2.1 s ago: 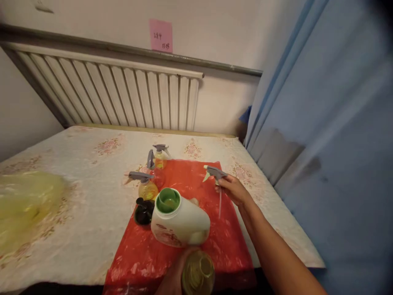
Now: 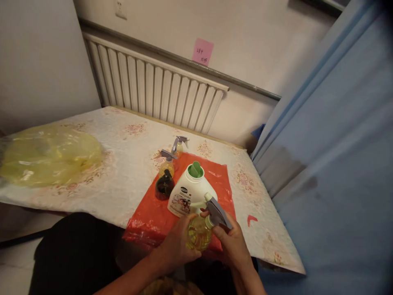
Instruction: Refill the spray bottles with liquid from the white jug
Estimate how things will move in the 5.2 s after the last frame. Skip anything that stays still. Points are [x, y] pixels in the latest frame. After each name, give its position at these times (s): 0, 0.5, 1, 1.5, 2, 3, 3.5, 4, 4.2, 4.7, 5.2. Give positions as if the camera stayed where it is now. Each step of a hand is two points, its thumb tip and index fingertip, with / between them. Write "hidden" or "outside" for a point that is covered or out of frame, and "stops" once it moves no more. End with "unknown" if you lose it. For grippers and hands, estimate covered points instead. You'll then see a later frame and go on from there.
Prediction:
clear yellow spray bottle: [199, 233] [200, 231] [199, 228] [202, 226] [204, 225] [207, 220] [209, 221] [210, 222] [211, 221] [211, 223] [213, 224]
gray trigger spray head with tube: [217, 213] [221, 210] [221, 207] [224, 206] [226, 205] [229, 201] [232, 203] [235, 203] [236, 202] [235, 203] [239, 202]
left hand: [197, 253]/[201, 215] [200, 250]/[201, 216] [201, 245]/[204, 212] [205, 244]/[206, 208] [207, 242]/[207, 207] [212, 233]/[209, 206] [216, 235]/[211, 206] [215, 235]/[211, 206] [215, 235]/[211, 206] [216, 235]/[211, 206] [219, 238]/[216, 208]
right hand: [212, 227]/[209, 210] [205, 226]/[211, 208] [213, 221]/[208, 208] [211, 219]/[211, 206] [211, 216]/[211, 207] [219, 211]/[217, 202] [223, 211]/[219, 201] [223, 211]/[218, 200] [220, 210]/[221, 202] [219, 210]/[220, 202] [225, 211]/[222, 205]

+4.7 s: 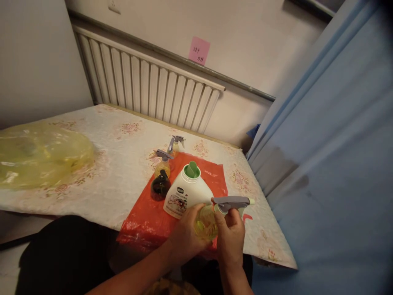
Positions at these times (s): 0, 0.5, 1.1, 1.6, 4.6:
clear yellow spray bottle: [207, 223] [210, 225] [213, 228] [218, 231] [202, 162]
gray trigger spray head with tube: [232, 202] [235, 202] [239, 203] [249, 217] [213, 151]
dark green pump bottle: [161, 187] [161, 187] [161, 187] [161, 187] [153, 185]
left hand: [212, 236]/[207, 206] [215, 239]/[212, 209] [218, 241]/[214, 210] [219, 245]/[216, 215] [158, 196]/[156, 179]
right hand: [215, 210]/[216, 202] [221, 211]/[218, 205] [224, 211]/[219, 210] [214, 244]/[216, 225] [153, 219]/[150, 216]

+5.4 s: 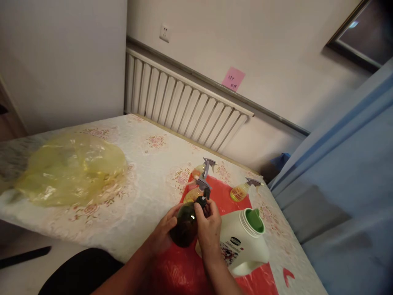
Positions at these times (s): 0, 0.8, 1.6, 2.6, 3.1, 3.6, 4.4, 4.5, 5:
dark green pump bottle: [185, 225] [181, 219] [177, 212] [164, 202] [174, 212] [184, 223] [196, 240] [197, 241] [198, 249]
black pump head with tube: [203, 199] [204, 201] [237, 185] [181, 221] hidden hidden hidden hidden [185, 222]
left hand: [178, 219]/[187, 206] [175, 208]/[189, 210] [169, 203]/[181, 204] [158, 194]/[170, 194] [168, 201]/[181, 206] [177, 210]/[191, 217] [187, 245]/[197, 220] [192, 261]/[196, 220] [196, 289]/[198, 225]
right hand: [198, 204]/[200, 199] [199, 206]/[200, 195] [230, 189]/[236, 176] [184, 222]/[178, 223] [185, 238]/[176, 225] unknown

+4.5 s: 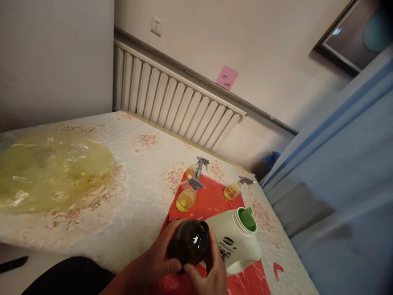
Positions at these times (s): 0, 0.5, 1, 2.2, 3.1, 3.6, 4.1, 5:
dark green pump bottle: [188, 245] [189, 252] [190, 261] [183, 249] [194, 255] [197, 255] stops
white jug with green spout: [235, 240] [235, 240] [235, 240] hidden [281, 283] [292, 294] outside [279, 282]
left hand: [183, 266]/[188, 222] [187, 294]/[190, 227] [188, 282]/[189, 234] [185, 268]/[179, 228] [195, 273]/[191, 235] [198, 275]/[194, 237] [203, 273]/[197, 237] [202, 276]/[197, 236]
right hand: [189, 266]/[205, 229] [194, 273]/[203, 238] [215, 289]/[214, 261] unknown

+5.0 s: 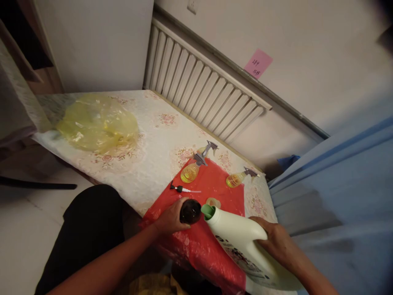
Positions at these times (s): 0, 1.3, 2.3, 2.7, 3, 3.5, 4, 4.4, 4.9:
right hand: [257, 237]/[244, 226] [258, 230]/[244, 221] stops

